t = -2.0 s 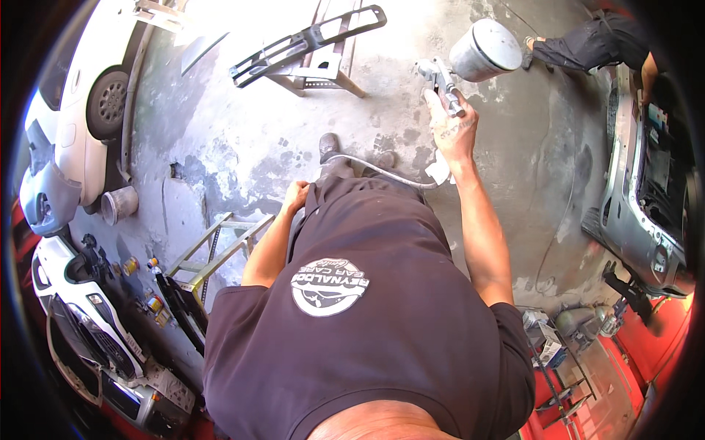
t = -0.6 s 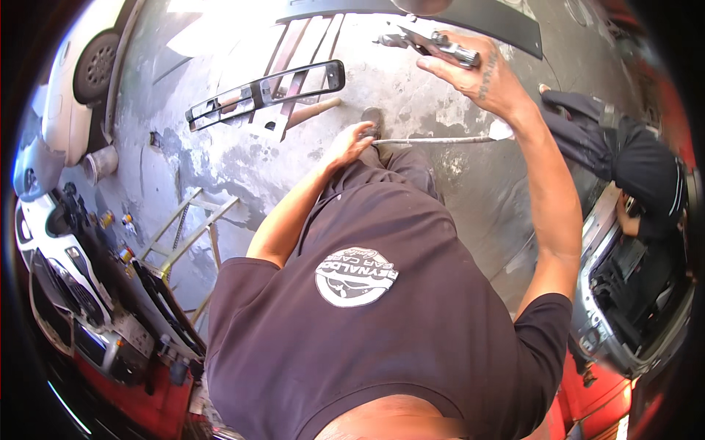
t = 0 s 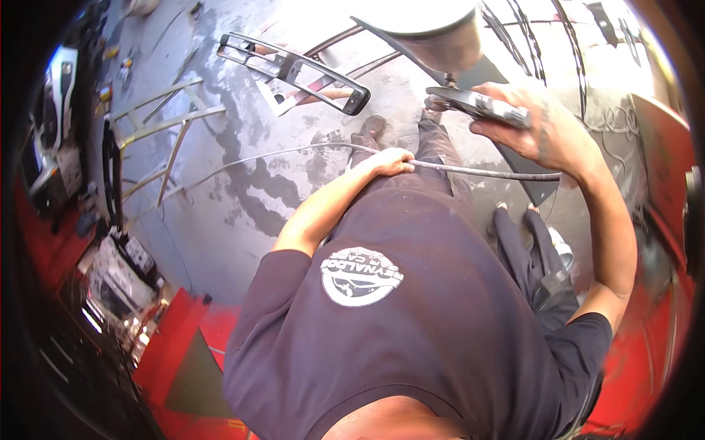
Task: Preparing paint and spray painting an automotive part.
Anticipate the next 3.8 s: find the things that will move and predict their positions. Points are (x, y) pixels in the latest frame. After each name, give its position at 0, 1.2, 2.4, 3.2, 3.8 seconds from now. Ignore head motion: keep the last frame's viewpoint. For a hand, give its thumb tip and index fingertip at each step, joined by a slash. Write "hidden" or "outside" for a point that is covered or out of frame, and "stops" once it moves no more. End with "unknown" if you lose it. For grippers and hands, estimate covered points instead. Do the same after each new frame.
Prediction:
metal spray gun with paint cup: (452, 88) (316, 4) (272, 19) (314, 33) outside
gray air hose: (463, 170) (455, 153) (450, 147) (461, 150) (441, 148)
left hand: (415, 171)/(415, 166) (411, 192)/(411, 183) (406, 191)/(406, 180) (406, 188)/(407, 177) (405, 194)/(405, 183)
right hand: (477, 127)/(473, 93) (332, 17)/(333, 1) (295, 24)/(290, 6) (349, 45)/(335, 24) (275, 19)/outside

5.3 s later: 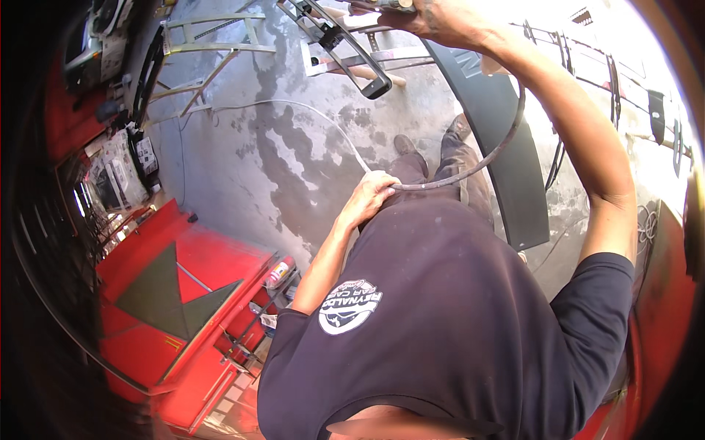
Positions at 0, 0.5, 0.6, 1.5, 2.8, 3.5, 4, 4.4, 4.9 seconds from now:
metal spray gun with paint cup: (380, 5) (471, 94) (479, 91) (383, 186) (298, 142) (240, 93) (286, 145) (236, 76) (210, 76)
gray air hose: (446, 183) (443, 204) (436, 203) (372, 206) (303, 161) (270, 139) (274, 148) (256, 112) (240, 96)
left hand: (392, 192)/(397, 184) (391, 190)/(395, 184) (382, 189)/(386, 182) (331, 191)/(334, 185) (280, 127)/(283, 122) (249, 121)/(251, 118) (258, 116)/(263, 114) (248, 85)/(254, 85) (239, 69)/(245, 68)
right hand: (382, 22)/(368, 7) (478, 135)/(483, 105) (480, 128)/(490, 102) (363, 201)/(379, 193) (287, 152)/(295, 148) (234, 104)/(243, 98) (273, 141)/(280, 139) (226, 83)/(234, 80) (202, 78)/(213, 77)

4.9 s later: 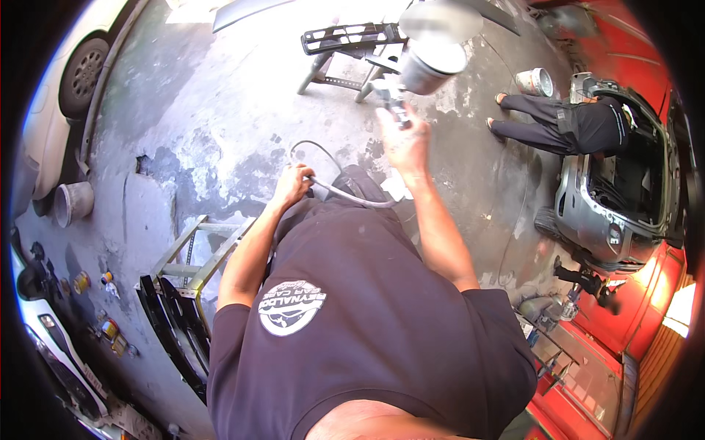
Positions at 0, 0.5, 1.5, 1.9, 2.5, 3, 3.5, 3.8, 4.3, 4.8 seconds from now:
metal spray gun with paint cup: (401, 86) (413, 28) (405, 56) (344, 35) (310, 34) outside outside outside outside outside
gray air hose: (347, 196) (375, 167) (309, 164) (255, 151) (216, 147) (217, 97) (243, 60) (214, 74) (264, 39) (200, 80)
left hand: (309, 183)/(312, 176) (332, 172)/(334, 164) (277, 135)/(282, 131) (234, 117)/(242, 117) (196, 116)/(201, 115) (196, 75)/(199, 77) (201, 53)/(205, 57) (190, 55)/(194, 61) (209, 36)/(217, 42) (194, 58)/(200, 62)
right hand: (380, 113)/(388, 103) (397, 42)/(405, 42) (376, 70)/(383, 77) (312, 42)/(322, 52) (283, 35)/(290, 47) outside outside outside outside outside

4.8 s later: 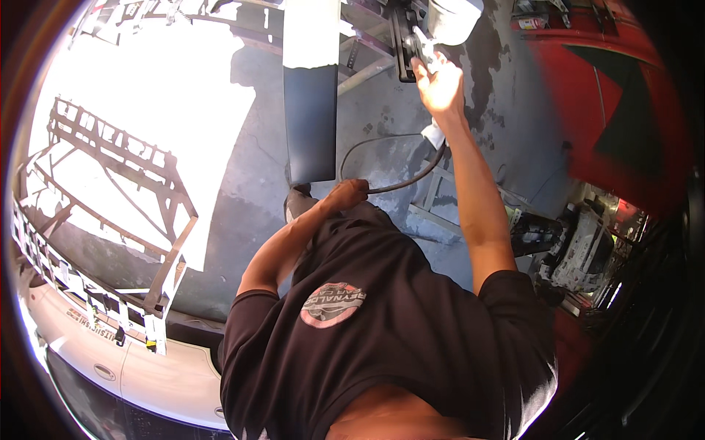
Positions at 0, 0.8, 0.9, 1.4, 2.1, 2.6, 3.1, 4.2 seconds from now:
metal spray gun with paint cup: (432, 42) (446, 75) (451, 99) (478, 164) (488, 152) (482, 139) (484, 135) (475, 84)
gray air hose: (403, 185) (393, 192) (392, 203) (411, 235) (437, 234) (449, 234) (463, 217) (470, 185)
left hand: (366, 197)/(366, 191) (361, 210)/(361, 206) (361, 213)/(360, 209) (351, 226)/(351, 219) (328, 226)/(325, 222) (341, 227)/(338, 222) (337, 207)/(334, 203) (358, 194)/(354, 190)
right hand: (414, 60)/(426, 61) (428, 98)/(433, 100) (429, 122)/(432, 125) (457, 170)/(453, 170) (474, 162)/(469, 157) (473, 152)/(468, 146) (480, 149)/(475, 147) (472, 108)/(474, 103)

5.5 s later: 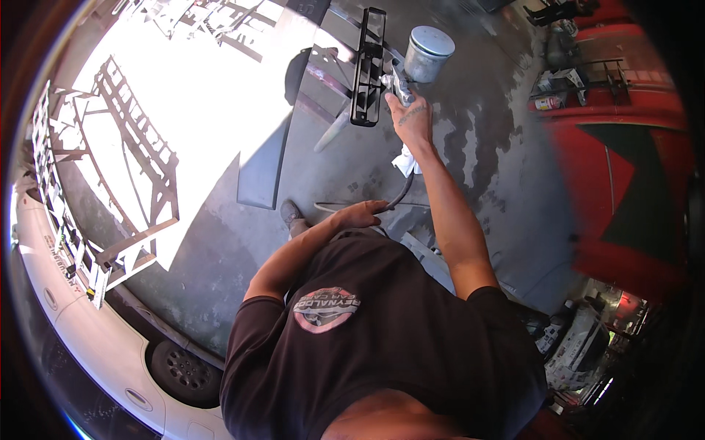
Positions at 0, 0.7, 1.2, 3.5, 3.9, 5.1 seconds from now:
metal spray gun with paint cup: (405, 75) (388, 30) (394, 51) (73, 237) (66, 253) (60, 270)
gray air hose: (403, 194) (378, 176) (362, 192) (187, 256) (182, 251) (160, 238)
left hand: (377, 223)/(391, 207) (345, 225)/(345, 211) (318, 227)/(319, 221) (161, 259)/(158, 254) (166, 261)/(167, 256) (157, 265)/(157, 259)
right hand: (389, 94)/(396, 96) (376, 42)/(387, 45) (375, 69)/(383, 70) (83, 258)/(86, 254) (74, 269)/(75, 261) (69, 281)/(73, 280)

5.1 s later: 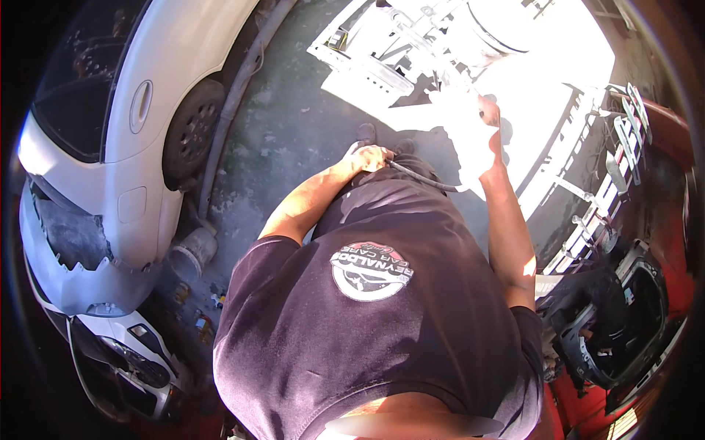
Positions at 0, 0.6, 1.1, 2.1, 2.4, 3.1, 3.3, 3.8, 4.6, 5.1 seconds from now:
metal spray gun with paint cup: (465, 75) (420, 95) (449, 85) (308, 132) (297, 148) (248, 38) (247, 65) (245, 34) (273, 76) (259, 103)
gray air hose: (423, 179) (424, 184) (397, 182) (285, 193) (268, 195) (239, 162) (235, 158) (232, 165) (230, 173) (228, 163)
left hand: (385, 160)/(390, 159) (389, 167)/(393, 168) (362, 163)/(368, 161) (269, 160)/(280, 161) (255, 158)/(267, 160) (234, 135)/(245, 141) (233, 125)/(245, 132) (231, 134)/(240, 141) (230, 141)/(240, 146) (230, 135)/(243, 144)
right hand: (446, 105)/(438, 104) (429, 137)/(427, 112) (433, 114)/(432, 91) (271, 150)/(289, 140) (262, 158)/(279, 153) (216, 57)/(235, 58) (218, 72)/(228, 81) (220, 48)/(237, 52) (240, 78)/(257, 87) (228, 99)/(238, 109)

